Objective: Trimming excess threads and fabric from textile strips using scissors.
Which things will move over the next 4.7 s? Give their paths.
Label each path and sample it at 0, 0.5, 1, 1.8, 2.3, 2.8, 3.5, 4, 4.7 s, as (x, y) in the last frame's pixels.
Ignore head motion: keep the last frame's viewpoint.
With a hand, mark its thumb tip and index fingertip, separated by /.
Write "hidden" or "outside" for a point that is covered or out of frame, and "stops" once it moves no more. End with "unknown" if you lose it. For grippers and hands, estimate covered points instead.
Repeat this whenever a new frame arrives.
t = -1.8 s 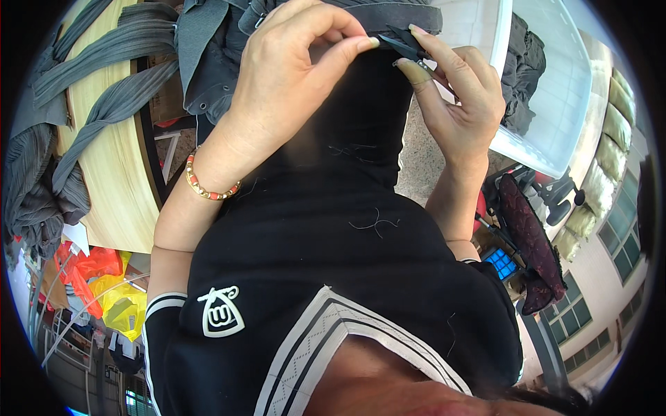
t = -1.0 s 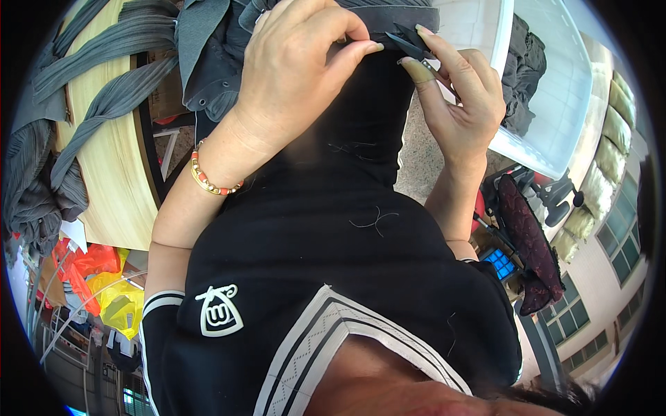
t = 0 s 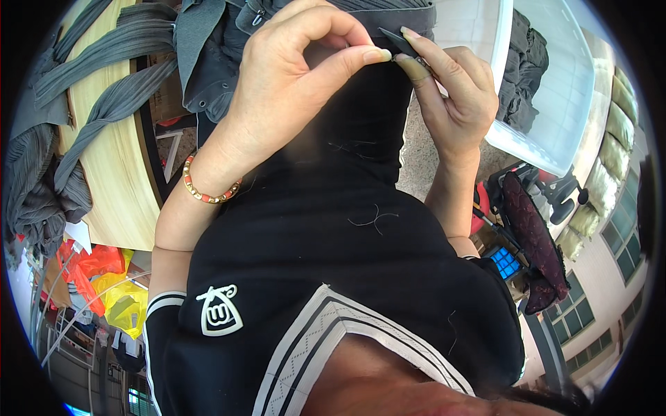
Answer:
small metal thread snips: (408, 50) (452, 29) (487, 16) (423, 31) (425, 30) (419, 40) (419, 34) (420, 33) (405, 39)
gray pleated garment with waistband: (369, 18) (347, 19) (372, 1) (361, 1) (359, 3) outside outside outside outside
left hand: (363, 55)/(355, 46) (302, 25)/(296, 14) outside outside outside outside outside outside outside
right hand: (399, 63)/(407, 32) (428, 32)/(435, 15) (459, 10)/(465, 0) (399, 45)/(420, 14) (407, 40)/(422, 13) (393, 54)/(414, 20) (390, 49)/(411, 13) (392, 49)/(412, 13) (376, 59)/(402, 15)

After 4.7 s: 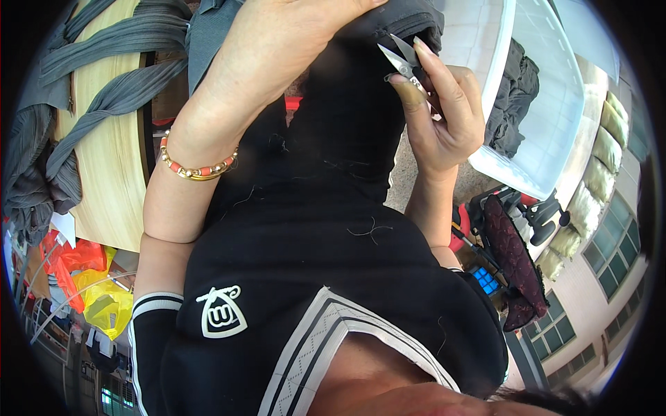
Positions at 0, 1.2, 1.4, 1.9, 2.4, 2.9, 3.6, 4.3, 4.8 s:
small metal thread snips: (410, 70) (412, 60) (467, 43) (520, 66) (463, 52) (428, 67) (428, 68) (436, 58) (439, 56)
gray pleated garment with waistband: (385, 19) (386, 20) (389, 20) (418, 24) (394, 38) (383, 39) (384, 42) (384, 44) (369, 38)
left hand: outside outside outside (391, 35)/(396, 27) (378, 22)/(394, 24) (355, 15)/(371, 9) (374, 17)/(387, 20) (379, 21)/(399, 23) (340, 47)/(348, 47)
right hand: (380, 85)/(411, 48) (383, 75)/(410, 42) (431, 54)/(461, 26) (496, 59)/(479, 47) (444, 53)/(454, 29) (407, 78)/(426, 45) (409, 80)/(425, 49) (418, 70)/(430, 46) (416, 68)/(437, 41)

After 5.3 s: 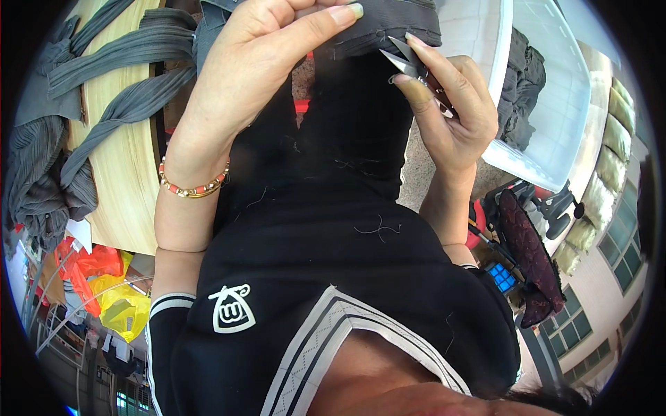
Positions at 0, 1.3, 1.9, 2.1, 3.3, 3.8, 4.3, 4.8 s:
small metal thread snips: (412, 69) (419, 60) (418, 54) (424, 56) (416, 51) (422, 44) (499, 33) (556, 70)
gray pleated garment with waistband: (375, 25) (381, 13) (377, 15) (380, 15) (379, 13) (385, 10) (424, 8) (419, 41)
left hand: (335, 26)/(358, 27) outside outside outside outside outside (410, 12)/outside (391, 16)/(416, 17)
right hand: (387, 83)/(409, 40) (391, 75)/(420, 31) (391, 68)/(418, 27) (391, 70)/(418, 30) (385, 63)/(415, 27) (394, 56)/(422, 24) (463, 34)/(462, 18) (526, 54)/(522, 46)

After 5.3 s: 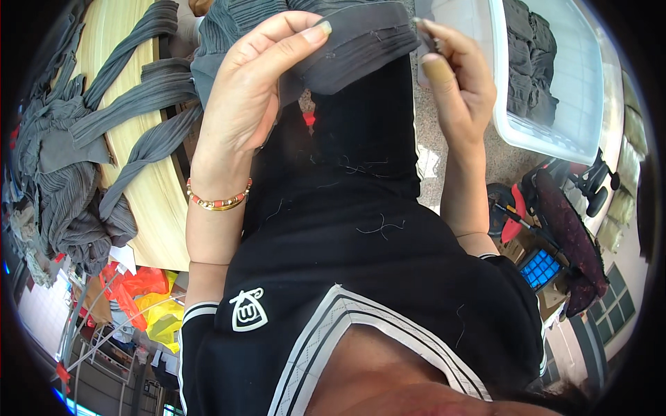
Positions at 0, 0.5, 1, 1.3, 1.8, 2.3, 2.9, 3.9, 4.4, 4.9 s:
small metal thread snips: (429, 42) (399, 48) (404, 46) (400, 68) (390, 65) (391, 62) (433, 19) (387, 47) (370, 50) (370, 47)
gray pleated garment with waistband: (349, 44) (343, 44) (341, 49) (340, 47) (322, 52) (347, 42) (341, 51) (305, 39) stops
left hand: (312, 33)/(331, 24) (310, 30)/(326, 19) (288, 29)/(309, 13) (309, 27)/(320, 14) (300, 44)/(324, 10) (319, 25)/(335, 7) (318, 14)/(339, 2) (270, 55)/(288, 39) (268, 55)/(288, 43) unknown
right hand: (412, 60)/(418, 23) (381, 68)/(389, 28) (387, 66)/(392, 32) (375, 85)/(380, 40) (371, 84)/(375, 40) (371, 80)/(377, 37) (406, 28)/(401, 12) (368, 66)/(375, 25) (359, 72)/(361, 29) (360, 66)/(360, 30)

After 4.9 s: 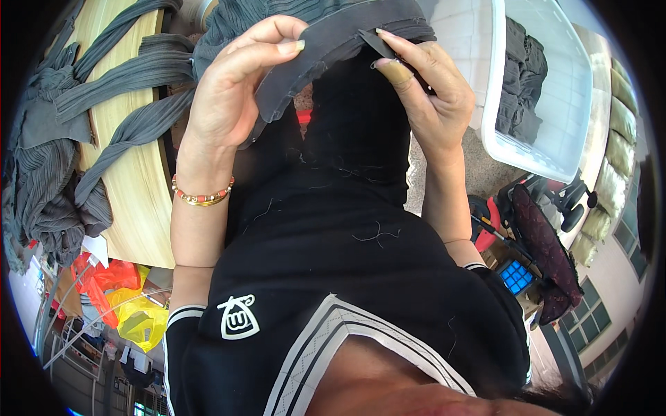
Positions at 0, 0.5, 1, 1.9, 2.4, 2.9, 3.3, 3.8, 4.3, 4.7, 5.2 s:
small metal thread snips: (386, 51) (387, 70) (389, 68) (389, 63) (386, 61) (387, 59) (390, 66) (367, 81) (388, 42) (397, 28) (349, 30)
gray pleated garment with waistband: (329, 32) (331, 31) (324, 38) (332, 38) (336, 38) (337, 38) (336, 40) (325, 45) (326, 61) (309, 42) (275, 25)
right hand: (372, 68)/(380, 33) (363, 88)/(377, 42) (365, 85)/(380, 38) (367, 83)/(380, 38) (364, 81)/(377, 37) (364, 77)/(378, 34) (366, 85)/(377, 42) (347, 101)/(354, 56) (359, 54)/(369, 10) (365, 33)/(366, 17) (332, 60)/(334, 3)

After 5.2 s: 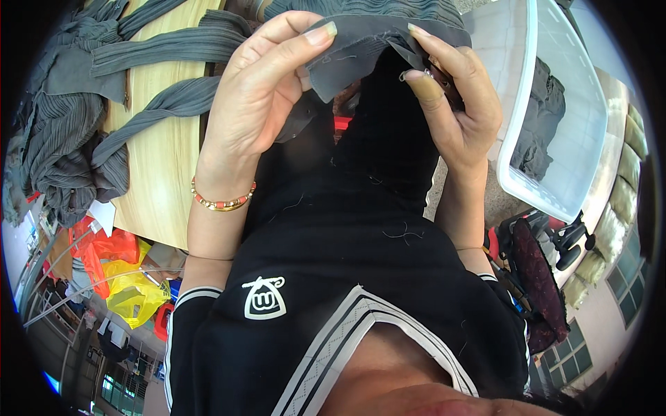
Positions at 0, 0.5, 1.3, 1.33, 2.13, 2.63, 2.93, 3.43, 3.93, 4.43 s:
small metal thread snips: (418, 58) (406, 65) (407, 68) (407, 68) (417, 75) (415, 70) (403, 91) (395, 88) (393, 86) (399, 89)
gray pleated garment with waistband: (359, 36) (357, 37) (357, 41) (357, 41) (358, 41) (362, 47) (365, 47) (365, 45) (371, 45) (374, 49)
left hand: (314, 31)/(332, 22) (309, 31)/(328, 22) (288, 41)/(309, 31) (289, 42)/(310, 33) (293, 43)/(311, 34) (302, 44)/(322, 39) (297, 38)/(324, 28) (302, 37)/(334, 30) (319, 32)/(340, 30) (324, 34)/(344, 35)
right hand: (396, 80)/(413, 32) (391, 86)/(395, 41) (391, 88)/(395, 44) (391, 89)/(396, 44) (394, 94)/(407, 48) (395, 89)/(405, 47) (383, 108)/(393, 63) (378, 105)/(390, 63) (378, 104)/(391, 63) (389, 99)/(394, 66)

